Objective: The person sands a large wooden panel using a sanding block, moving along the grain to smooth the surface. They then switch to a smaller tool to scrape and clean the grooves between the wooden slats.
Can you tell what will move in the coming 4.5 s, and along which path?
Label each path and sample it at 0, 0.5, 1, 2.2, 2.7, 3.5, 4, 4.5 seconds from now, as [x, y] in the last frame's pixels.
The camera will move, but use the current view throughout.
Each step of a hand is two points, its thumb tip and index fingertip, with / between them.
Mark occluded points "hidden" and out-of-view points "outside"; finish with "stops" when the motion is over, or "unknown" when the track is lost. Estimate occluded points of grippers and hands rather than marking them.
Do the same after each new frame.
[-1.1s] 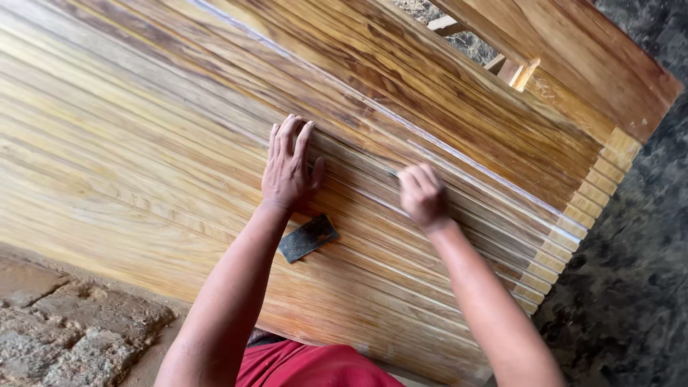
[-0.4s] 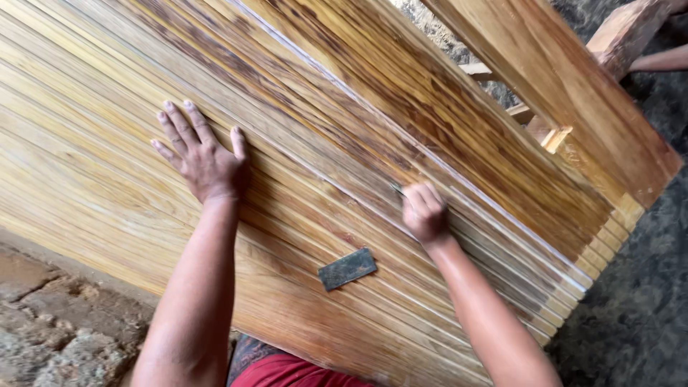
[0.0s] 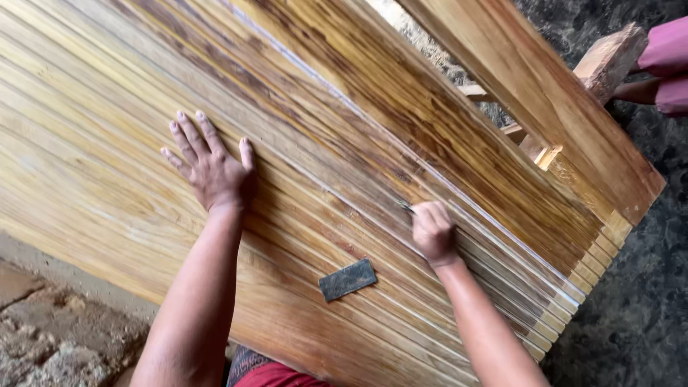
small dark scraping tool: [409, 210] [400, 200] [359, 170] [365, 154] [365, 157] [356, 159] [353, 159] [342, 160]
left hand: [245, 139]/[196, 114] [243, 137]/[195, 113] [249, 137]/[202, 113] [279, 148]/[226, 123] [275, 149]/[225, 127] [263, 151]/[217, 130] [261, 148]/[216, 125] [252, 152]/[206, 130]
right hand: [409, 202]/[406, 203] [399, 189]/[395, 189] [371, 167]/[364, 166] [375, 160]/[373, 159] [372, 162]/[373, 164] [358, 162]/[365, 162] [352, 160]/[361, 161] [335, 167]/[350, 166]

